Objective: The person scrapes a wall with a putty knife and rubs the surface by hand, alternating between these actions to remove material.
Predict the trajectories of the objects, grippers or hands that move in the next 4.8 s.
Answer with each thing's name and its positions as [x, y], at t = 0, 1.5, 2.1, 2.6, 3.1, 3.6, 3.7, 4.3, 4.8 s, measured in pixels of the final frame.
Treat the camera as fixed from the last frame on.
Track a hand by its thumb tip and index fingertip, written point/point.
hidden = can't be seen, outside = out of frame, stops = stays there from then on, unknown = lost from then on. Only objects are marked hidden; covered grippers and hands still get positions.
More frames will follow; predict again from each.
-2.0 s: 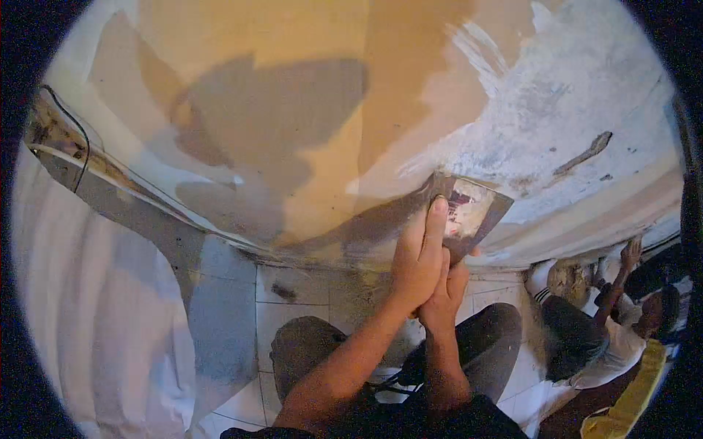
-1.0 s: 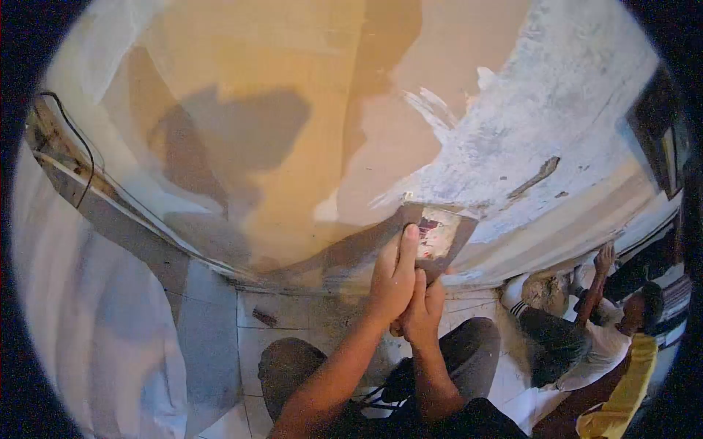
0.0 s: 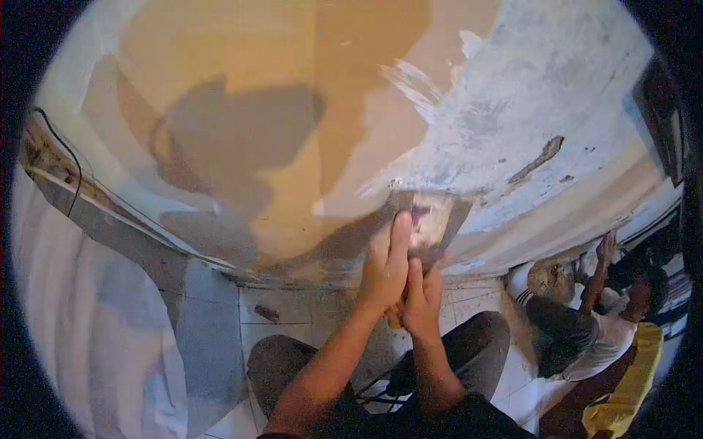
wide metal putty knife: [424, 241] [430, 233] [430, 233] [434, 222] [423, 238] [429, 227] [427, 228] [431, 230] [455, 202]
left hand: [397, 219]/[413, 232] [406, 204]/[421, 220] [409, 201]/[425, 207] [407, 192]/[428, 203] [403, 202]/[412, 214] [411, 196]/[422, 204] [411, 186]/[418, 194] [417, 189]/[425, 204] [440, 161]/[458, 185]
right hand: [412, 267]/[405, 256] [418, 257]/[410, 247] [431, 257]/[416, 251] [420, 250]/[405, 241] [413, 260]/[402, 267] [416, 250]/[406, 238] [415, 250]/[409, 236] [426, 240]/[410, 250] [438, 232]/[412, 227]

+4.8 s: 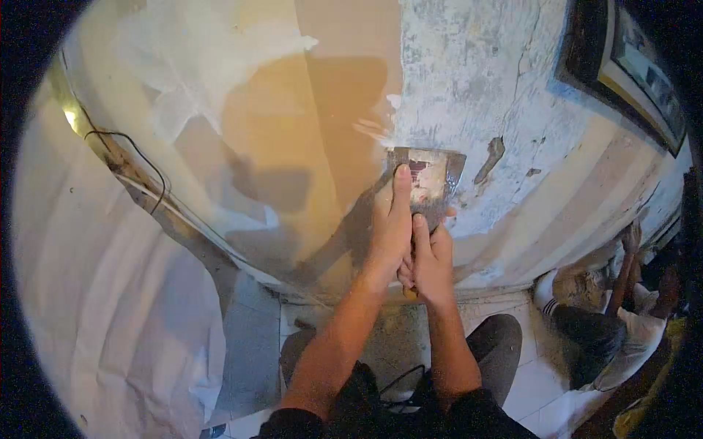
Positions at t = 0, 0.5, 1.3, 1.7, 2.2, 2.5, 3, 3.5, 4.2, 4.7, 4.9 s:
wide metal putty knife: [423, 201] [422, 214] [427, 188] [425, 188] [431, 166] [432, 171] [438, 178] [443, 131] [447, 169] [449, 111] [439, 176]
left hand: [399, 172]/[425, 189] [398, 178]/[422, 187] [401, 147]/[422, 157] [399, 151]/[427, 166] [405, 119]/[423, 134] [407, 129]/[427, 147] [415, 112]/[443, 129] [418, 93]/[448, 119] [419, 112]/[457, 138] [417, 52]/[452, 75] [415, 124]/[431, 140]
right hand: [415, 224]/[400, 223] [417, 230]/[409, 244] [419, 206]/[410, 223] [421, 206]/[409, 222] [427, 185]/[414, 206] [429, 188]/[418, 213] [433, 181]/[422, 203] [438, 157]/[418, 168] [443, 173]/[429, 197] [443, 132]/[418, 144] [438, 188]/[423, 188]

